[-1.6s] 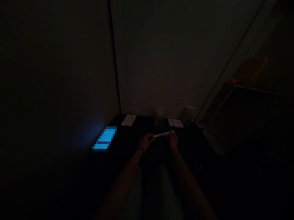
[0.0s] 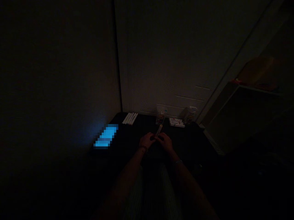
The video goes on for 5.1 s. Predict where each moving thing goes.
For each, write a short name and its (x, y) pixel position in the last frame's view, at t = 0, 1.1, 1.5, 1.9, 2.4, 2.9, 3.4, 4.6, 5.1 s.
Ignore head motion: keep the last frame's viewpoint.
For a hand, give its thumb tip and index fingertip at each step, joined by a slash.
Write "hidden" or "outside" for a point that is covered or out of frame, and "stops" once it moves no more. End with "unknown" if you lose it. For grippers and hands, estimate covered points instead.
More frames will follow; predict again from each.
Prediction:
white marker pen: (159, 130) (151, 133) (155, 131) (156, 133) (159, 131) (157, 131) (153, 134) (156, 135) (156, 135)
left hand: (156, 140)/(155, 137) (146, 130)/(147, 129) (148, 131)/(148, 131) (149, 131)/(150, 132) (157, 138)/(156, 136) (151, 131)/(151, 131) (148, 131)/(149, 131) (149, 131)/(150, 133) (150, 132)/(151, 135)
right hand: (157, 138)/(157, 136) (159, 137)/(157, 135) (163, 134)/(162, 133) (165, 133)/(164, 132) (162, 129)/(158, 130) (163, 134)/(159, 136) (162, 136)/(160, 136) (164, 134)/(163, 139) (165, 134)/(163, 140)

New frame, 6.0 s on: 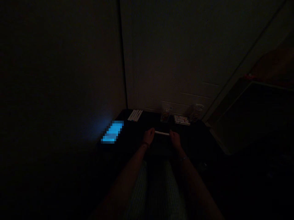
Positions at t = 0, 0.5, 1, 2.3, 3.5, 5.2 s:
left hand: (155, 130)/(156, 133) (156, 130)/(156, 131) (154, 129)/(155, 129) (152, 128)/(153, 130) (153, 128)/(152, 126) (156, 128)/(156, 131)
right hand: (171, 131)/(170, 138) (170, 131)/(168, 136) (171, 131)/(168, 134) (168, 131)/(167, 134) (171, 131)/(169, 133) (174, 130)/(171, 132)

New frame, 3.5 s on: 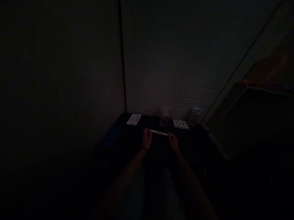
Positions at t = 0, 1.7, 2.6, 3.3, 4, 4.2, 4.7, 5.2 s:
white marker pen: (159, 133) (162, 134) (169, 122) hidden hidden hidden hidden hidden
white marker pen: (138, 120) (138, 120) (138, 120) (138, 120) (138, 120) (139, 117) (144, 121) (159, 131)
left hand: (151, 132)/(151, 130) (154, 132)/(155, 135) (154, 133)/(156, 135) (155, 137)/(157, 134) (146, 127)/(145, 123) (141, 125)/(140, 120) (142, 126)/(141, 126) (150, 131)/(152, 133)
right hand: (170, 135)/(168, 137) (173, 134)/(170, 136) (182, 119)/(178, 120) (166, 109)/(167, 109) (168, 132)/(166, 135) (170, 130)/(167, 134) (171, 130)/(168, 134) (171, 132)/(169, 129)

